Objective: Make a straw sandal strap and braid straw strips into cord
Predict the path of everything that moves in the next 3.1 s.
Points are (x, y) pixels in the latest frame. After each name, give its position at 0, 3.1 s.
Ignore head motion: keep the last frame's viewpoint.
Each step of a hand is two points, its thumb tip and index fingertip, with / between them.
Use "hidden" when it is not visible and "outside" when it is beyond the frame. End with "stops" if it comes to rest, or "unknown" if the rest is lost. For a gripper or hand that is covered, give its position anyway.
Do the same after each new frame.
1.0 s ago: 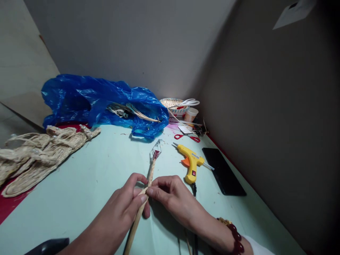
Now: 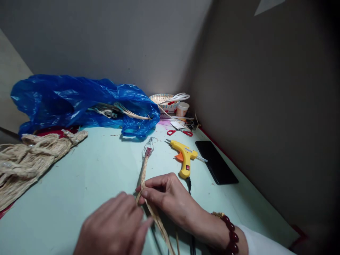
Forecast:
right hand: (140, 192)/(141, 208) (38, 174)/(41, 175)

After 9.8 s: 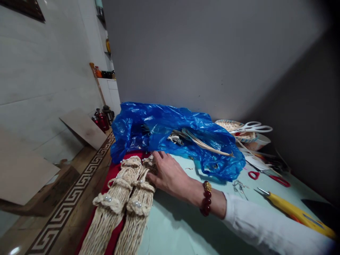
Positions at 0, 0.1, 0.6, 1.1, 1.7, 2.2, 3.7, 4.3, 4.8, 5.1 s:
right hand: (151, 175)/(153, 163) (152, 174)/(153, 164) (152, 170)/(153, 160) (177, 171)/(173, 152) outside outside outside outside outside outside

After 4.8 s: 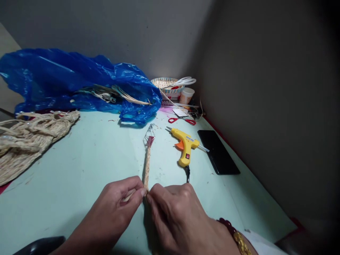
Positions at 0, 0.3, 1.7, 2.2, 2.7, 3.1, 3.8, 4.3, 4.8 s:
braided straw cord: (147, 174) (147, 176) hidden hidden (125, 160) (133, 144) (137, 139) (139, 143) (138, 153)
pink binder clip: (150, 140) (150, 140) (143, 141) (146, 142) (144, 137) stops
right hand: (153, 204)/(160, 217) (151, 221)/(149, 217) (146, 137)/(143, 139) (151, 140)/(145, 139) (146, 133)/(149, 138) (149, 134)/(146, 137) (151, 133)/(146, 135) (149, 131)/(146, 134) (155, 136)/(147, 134)

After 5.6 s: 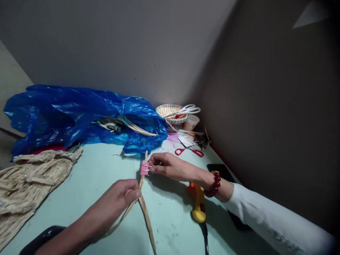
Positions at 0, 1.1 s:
pink binder clip: (144, 168) (147, 175)

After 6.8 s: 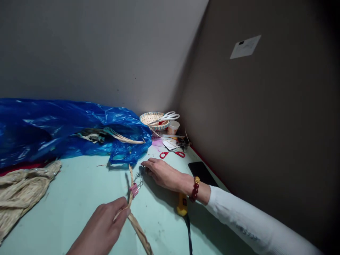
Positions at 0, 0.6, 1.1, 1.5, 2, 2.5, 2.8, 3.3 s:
right hand: (151, 172)/(142, 172) (132, 214)/(131, 230) (137, 211)/(137, 230) (139, 214)/(147, 234) (139, 213)/(133, 237) (144, 218)/(144, 235) (145, 232)/(142, 240) (131, 254)/(129, 253)

